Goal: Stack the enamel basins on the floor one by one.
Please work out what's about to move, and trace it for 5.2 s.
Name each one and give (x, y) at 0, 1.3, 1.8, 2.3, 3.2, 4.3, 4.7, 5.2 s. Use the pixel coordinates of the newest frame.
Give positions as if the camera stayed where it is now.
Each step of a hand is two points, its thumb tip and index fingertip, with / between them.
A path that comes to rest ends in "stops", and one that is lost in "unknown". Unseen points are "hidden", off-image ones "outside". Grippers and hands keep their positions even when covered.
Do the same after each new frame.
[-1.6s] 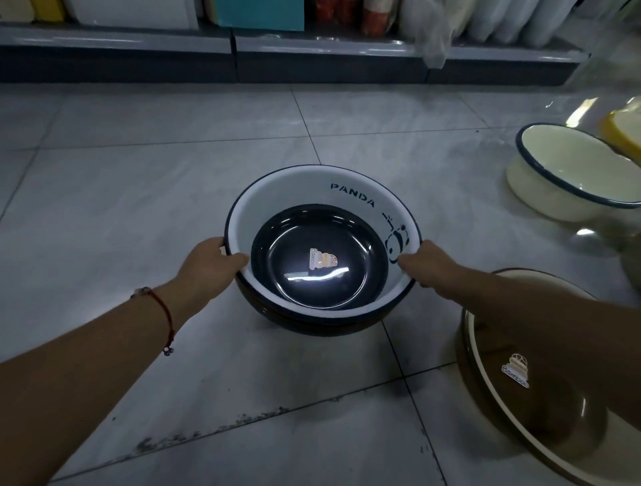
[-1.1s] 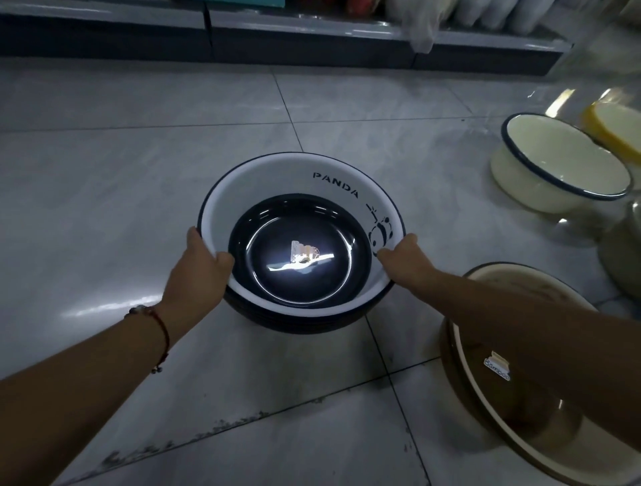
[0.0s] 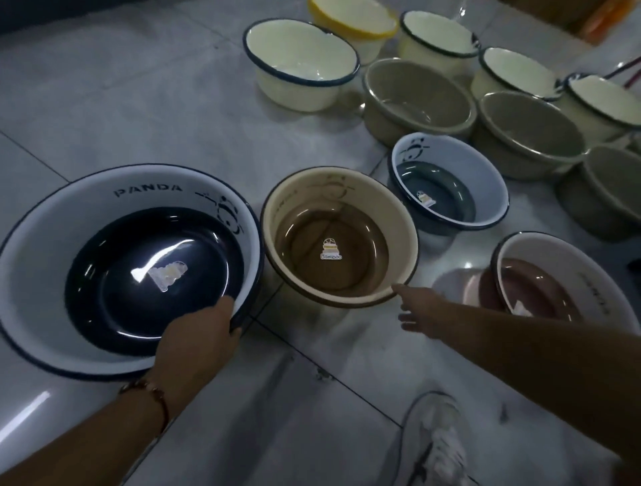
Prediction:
dark blue panda basin: (132, 271) (256, 338) (295, 423) (295, 423) hidden hidden hidden hidden
brown panda basin: (340, 236) (197, 236) (249, 296) (311, 348) (353, 407) stops
blue panda basin: (448, 182) (448, 182) (448, 182) (448, 182) (448, 182) (448, 182) (448, 182) (440, 198)
left hand: (241, 323)/(226, 318) (295, 359)/(286, 345) outside/(349, 415) outside outside/(383, 394) (527, 321)/(483, 277) (485, 286)/(449, 258) (488, 313)/(455, 296)
right hand: (390, 284)/(399, 299) (308, 234)/(301, 230) (343, 295)/(336, 287) (411, 370)/(403, 359) (516, 365)/(491, 288) (535, 294)/(527, 255) (459, 245)/(460, 218) (455, 239)/(454, 242)

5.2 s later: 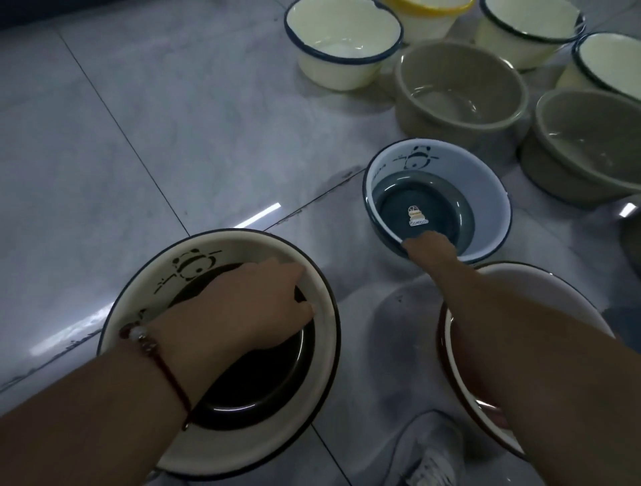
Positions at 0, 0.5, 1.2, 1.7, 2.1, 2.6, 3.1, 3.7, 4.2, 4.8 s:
blue panda basin: (437, 200) (434, 202) (382, 154) (230, 291) (191, 368) (210, 344) (228, 341) (262, 314) stops
left hand: (314, 300)/(309, 280) (289, 307)/(289, 298) (198, 348)/(204, 299) outside outside (68, 468)/(74, 463) (135, 434)/(136, 435) (194, 392)/(181, 395) (440, 422)/(439, 317) (445, 440)/(443, 349)
right hand: (409, 242)/(416, 246) (426, 226)/(412, 234) (498, 223)/(511, 240) (394, 362)/(402, 366) (315, 386)/(317, 396) (319, 356)/(327, 354) (323, 360)/(332, 339) (351, 351)/(357, 293) (485, 426)/(508, 345) (464, 440)/(496, 382)

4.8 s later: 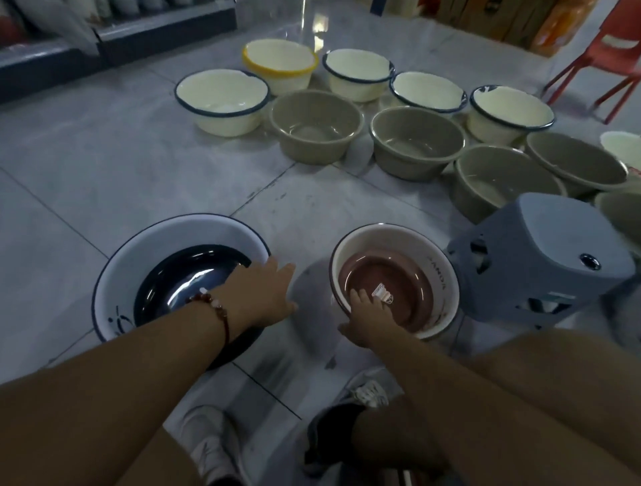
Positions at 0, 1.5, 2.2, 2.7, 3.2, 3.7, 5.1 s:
dark red panda basin: (395, 282) (396, 274) (332, 250) (182, 270) (170, 279) (257, 274) (377, 274)
left hand: (298, 301)/(293, 258) (285, 294)/(277, 279) (252, 233)/(256, 273) (91, 292)/(99, 320) (111, 316)/(104, 321) (209, 317)/(201, 308) (397, 302)/(408, 269)
right hand: (338, 324)/(353, 286) (417, 286)/(419, 289) (420, 251)/(424, 251) (280, 261)/(279, 257) (258, 277)/(258, 277) (321, 287)/(332, 281) (459, 385)/(461, 370)

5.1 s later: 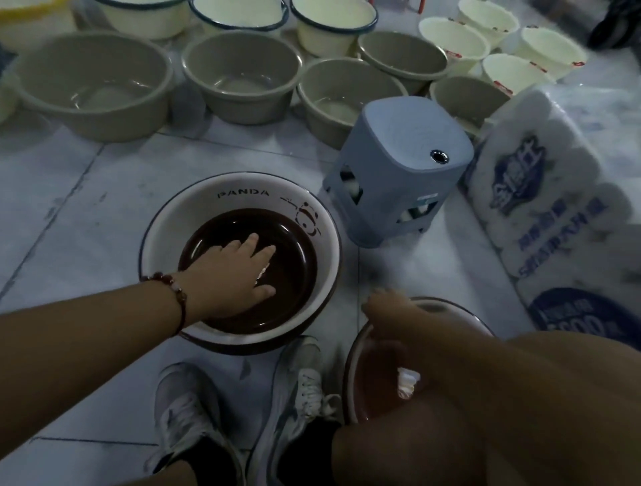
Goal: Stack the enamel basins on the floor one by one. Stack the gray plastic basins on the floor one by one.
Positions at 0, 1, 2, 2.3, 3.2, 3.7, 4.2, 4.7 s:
dark red panda basin: (416, 366) (485, 226) (245, 245) (245, 251) (253, 254) stops
left hand: (275, 286)/(275, 239) (411, 239)/(407, 246) (187, 278)/(185, 300) (202, 301)/(149, 295) (416, 192)/(399, 150) (561, 39)/(498, 23) unknown
right hand: (372, 329)/(370, 311) (598, 294)/(593, 292) (326, 251)/(329, 249) (320, 279)/(344, 258) (477, 207)/(491, 171) (618, 77)/(624, 80) unknown

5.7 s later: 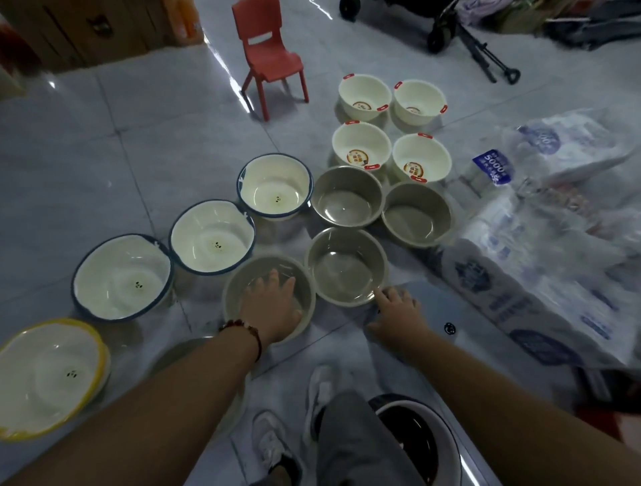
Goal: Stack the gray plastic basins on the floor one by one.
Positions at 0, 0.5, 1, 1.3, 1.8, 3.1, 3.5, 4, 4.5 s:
gray plastic basin: (347, 266) (347, 266) (347, 266) (346, 261) (339, 250) (235, 292) (231, 286) (272, 287) (282, 296)
left hand: (300, 308)/(291, 275) (328, 275)/(317, 259) (317, 306)/(312, 293) (310, 307)/(304, 296) (279, 298)/(274, 293) (250, 333)/(250, 332) (244, 328)/(245, 329) (278, 324)/(276, 326) (287, 331)/(288, 333)
right hand: (370, 322)/(376, 286) (366, 285)/(369, 266) (347, 294)/(350, 304) (357, 293)/(356, 294) (359, 265)/(360, 262) (250, 259)/(246, 257) (249, 251)/(244, 249) (285, 254)/(285, 251) (291, 262)/(288, 258)

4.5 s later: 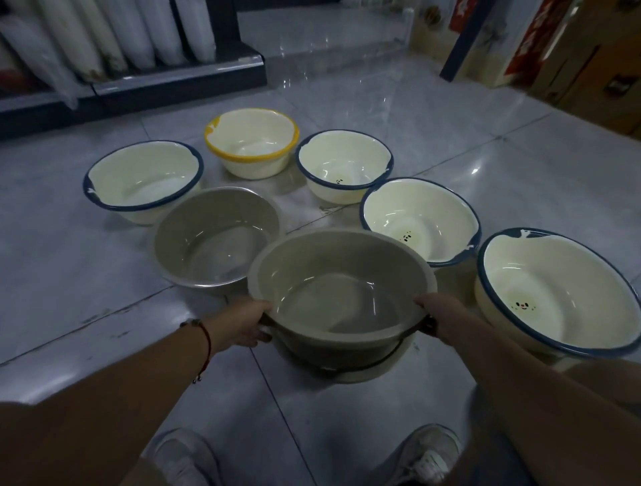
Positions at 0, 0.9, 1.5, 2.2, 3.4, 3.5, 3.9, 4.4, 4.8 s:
gray plastic basin: (342, 296) (334, 305) (332, 311) stops
gray plastic basin: (217, 240) (217, 240) (217, 240) (217, 240) (214, 215) (225, 210) (313, 223) (343, 279) (336, 296)
left hand: (273, 304)/(273, 313) (277, 337)/(272, 343) (257, 286)/(254, 241) (159, 289)/(145, 260) (153, 281)/(146, 262) (156, 271)/(148, 249) (199, 235)/(212, 249) (281, 272)/(279, 275) (287, 305)/(271, 316)
right hand: (412, 300)/(417, 300) (387, 331)/(394, 332) (351, 295)/(354, 249) (212, 284)/(225, 280) (240, 214)/(242, 221) (259, 207)/(262, 214) (378, 230)/(377, 240) (420, 294)/(424, 296) (410, 334)/(412, 336)

